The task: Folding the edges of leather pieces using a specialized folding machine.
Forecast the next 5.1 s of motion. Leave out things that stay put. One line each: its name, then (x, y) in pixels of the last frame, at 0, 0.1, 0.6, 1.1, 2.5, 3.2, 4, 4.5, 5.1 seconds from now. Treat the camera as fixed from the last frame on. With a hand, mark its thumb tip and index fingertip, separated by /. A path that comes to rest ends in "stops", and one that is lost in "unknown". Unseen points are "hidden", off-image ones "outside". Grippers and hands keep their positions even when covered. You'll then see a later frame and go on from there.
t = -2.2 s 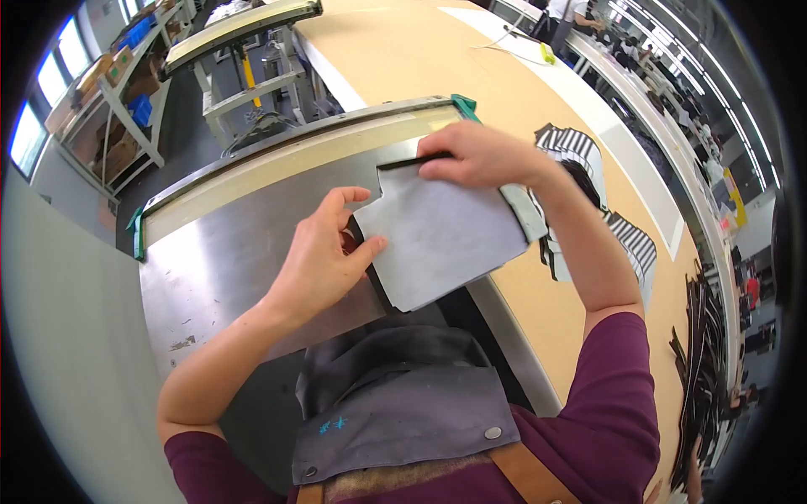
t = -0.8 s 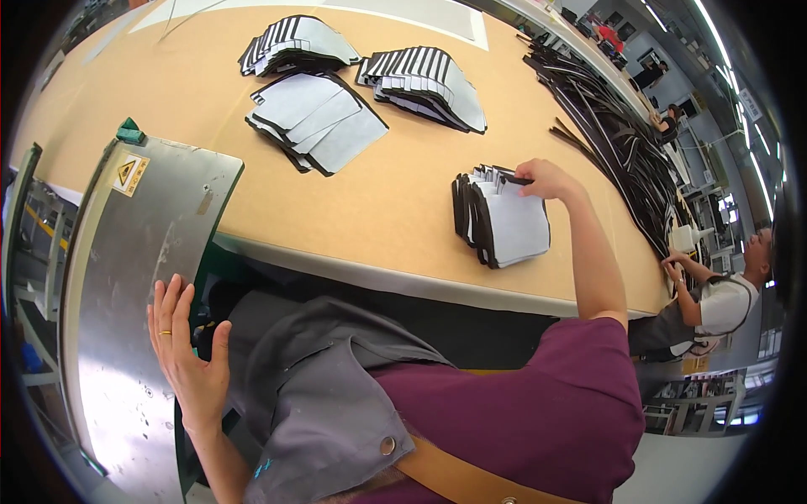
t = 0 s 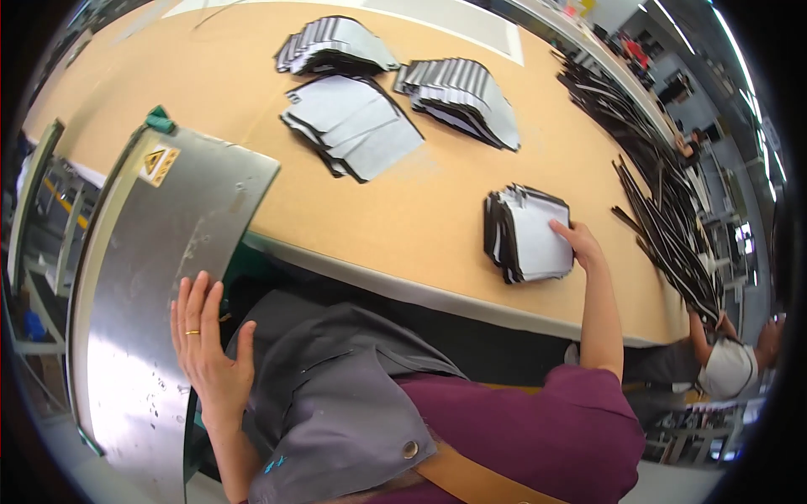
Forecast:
small bunch of folded grey leather pieces: (540, 237) (537, 234) (527, 236) (496, 105) (417, 29) hidden hidden hidden hidden
squared stack of folded leather pieces: (528, 234) (527, 232) (518, 237) (483, 98) (416, 36) stops
fanned stack of grey leather pieces: (351, 127) (351, 127) (351, 127) (351, 127) (352, 128) (350, 62) (141, 441) (149, 458) (147, 460)
grey black-edged leather piece: hidden hidden hidden hidden (337, 110) (332, 38) (113, 418) (116, 438) (117, 438)
left hand: (243, 321)/(214, 284) (238, 321)/(210, 284) (237, 326)/(213, 283) (255, 253)/(232, 179) (254, 228)/(254, 156) (241, 228)/(201, 181) (162, 458)/(125, 455) (144, 455)/(135, 457) (147, 459)/(142, 462)
right hand: (548, 223)/(555, 227) (547, 219)/(555, 227) (544, 219)/(538, 226) (520, 81)/(512, 80) (364, 105)/(376, 103) (358, 31)/(373, 5) (146, 390)/(102, 344) (117, 370)/(100, 336) (104, 312)/(101, 303)

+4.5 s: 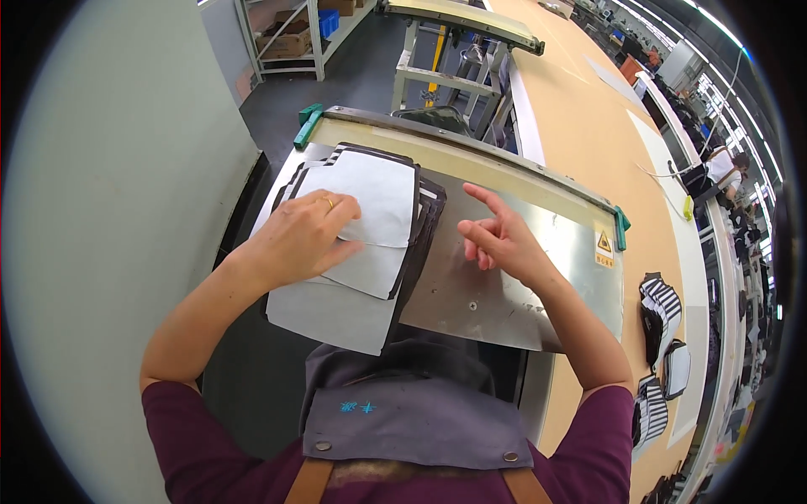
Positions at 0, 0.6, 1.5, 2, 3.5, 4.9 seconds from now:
grey black-edged leather piece: (359, 199) (360, 199) (503, 220) (497, 209) (545, 276) (552, 278)
grey black-edged leather piece: hidden hidden (342, 228) (342, 228) (344, 238) (498, 206)
left hand: (342, 235)/(340, 225) (340, 240)/(340, 237) (503, 255)/(503, 187) (498, 241)/(493, 173) (362, 186)/(365, 173) (495, 224)/(487, 167)
right hand: (458, 229)/(465, 191) (503, 211)/(494, 193) (538, 210)/(540, 192) (516, 221)/(533, 185) (541, 269)/(543, 228) (518, 217)/(530, 185)

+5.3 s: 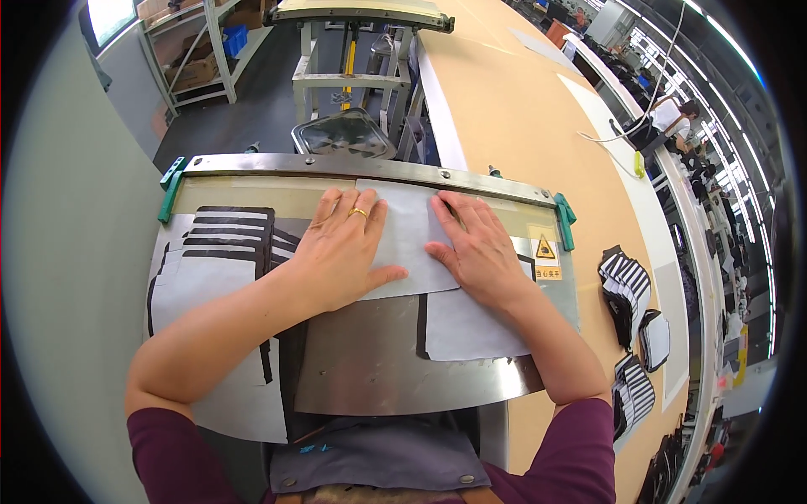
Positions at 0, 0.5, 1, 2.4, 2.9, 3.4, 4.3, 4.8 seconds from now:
grey black-edged leather piece: (401, 244) (402, 242) (393, 252) (486, 328) (489, 329) (488, 324) stops
grey black-edged leather piece: (209, 302) (209, 302) (209, 302) (217, 316) (209, 313) (223, 326) (389, 243) (393, 245)
left hand: (399, 271)/(376, 201) (399, 274)/(377, 202) (358, 233)/(341, 212) (228, 258)/(224, 243) (211, 250)/(206, 245) (217, 245)/(216, 239) (395, 263)/(383, 196) (393, 265)/(374, 199)
right hand: (431, 246)/(439, 200) (431, 251)/(446, 204) (430, 253)/(443, 196) (484, 312)/(484, 249) (514, 222)/(514, 187) (500, 276)/(505, 262) (430, 255)/(435, 203) (421, 256)/(434, 203)

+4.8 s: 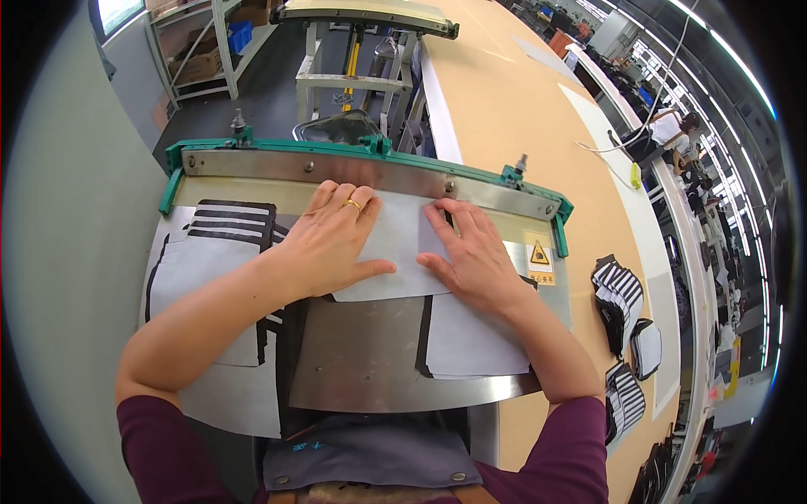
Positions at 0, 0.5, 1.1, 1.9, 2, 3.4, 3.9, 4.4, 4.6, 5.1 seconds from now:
grey black-edged leather piece: (391, 247) (417, 245) (473, 331) (476, 334) (476, 334) (476, 334) (476, 334) hidden hidden hidden
grey black-edged leather piece: (206, 292) (206, 292) (219, 305) (364, 251) (385, 240) (381, 245) (505, 289) (481, 330) (479, 334) (473, 342)
grey black-edged leather piece: hidden hidden hidden (208, 288) (208, 288) (208, 288) (208, 288) (221, 296) (221, 295) (266, 270)
left hand: (390, 267)/(374, 202) (409, 218)/(396, 204) (229, 240)/(230, 224) (369, 194)/(372, 177) (384, 230)/(388, 198) (358, 233)/(336, 210) (320, 211)/(323, 193) (236, 228)/(233, 218) (235, 231)/(231, 224) (290, 184)/(283, 181)
right hand: (418, 259)/(432, 208) (454, 200)/(455, 176) (486, 297)/(487, 249) (426, 227)/(437, 177) (442, 223)/(458, 171) (417, 256)/(427, 205) (532, 209)/(530, 220) (503, 285)/(503, 249) (499, 281)/(501, 241) (403, 254)/(396, 196)

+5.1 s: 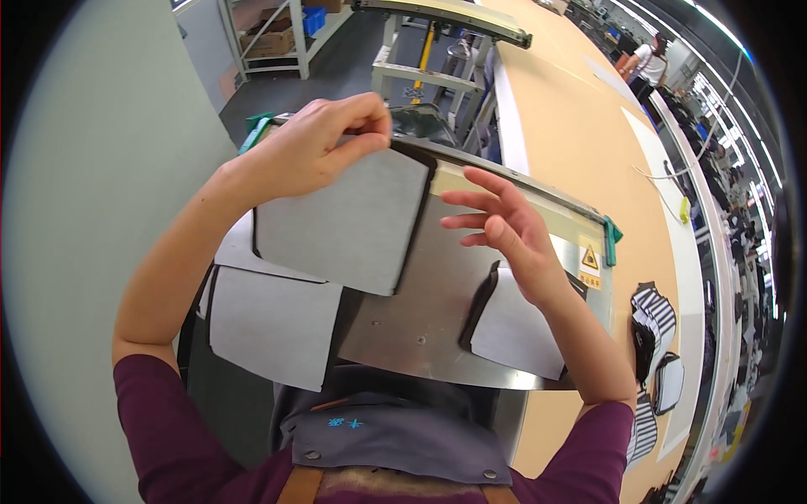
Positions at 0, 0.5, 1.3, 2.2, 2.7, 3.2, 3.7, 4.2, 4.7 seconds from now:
grey black-edged leather piece: (343, 217) (464, 226) (450, 226) (526, 320) (531, 323) (517, 327) stops
grey black-edged leather piece: hidden (279, 223) (279, 223) (279, 223) (279, 223) (279, 227) (276, 226) (427, 200) (455, 222)
left hand: (375, 146)/(369, 142) (452, 231)/(452, 189) (441, 220)/(431, 174) (492, 293)/(486, 272) (506, 285)/(518, 275) (299, 271)/(296, 247) (288, 276)/(284, 260) (442, 244)/(444, 234) (456, 249)/(454, 182)
right hand: (474, 224)/(471, 173) (511, 215)/(521, 177) (483, 237)/(496, 194) (551, 290)/(560, 277) (555, 291)/(560, 266) (492, 266)/(497, 233) (476, 236)/(467, 221) (509, 185)/(502, 174) (506, 214)/(521, 173)

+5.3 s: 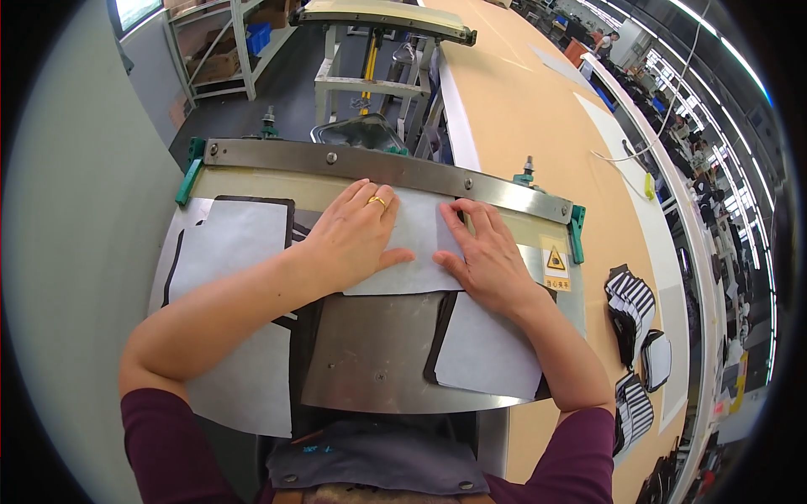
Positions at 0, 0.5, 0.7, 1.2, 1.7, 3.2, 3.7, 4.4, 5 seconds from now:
grey black-edged leather piece: (403, 243) (402, 249) (404, 253) (403, 255) (515, 350) (485, 347) stops
grey black-edged leather piece: (230, 248) (230, 248) (230, 248) (230, 248) (230, 248) (232, 254) (388, 248) (390, 238) (389, 241)
left hand: (408, 254)/(389, 203) (378, 230)/(360, 204) (375, 241)/(352, 204) (370, 246)/(356, 206) (493, 312)/(507, 301) (260, 303)/(258, 293) (420, 290)/(415, 244) (413, 275)/(383, 190) (387, 237)/(353, 192)
right hand: (434, 256)/(448, 207) (428, 243)/(453, 167) (427, 238)/(456, 164) (430, 235)/(447, 168) (550, 271)/(546, 245) (455, 251)/(449, 218) (444, 226)/(453, 186) (424, 248)/(434, 198) (425, 253)/(435, 203)

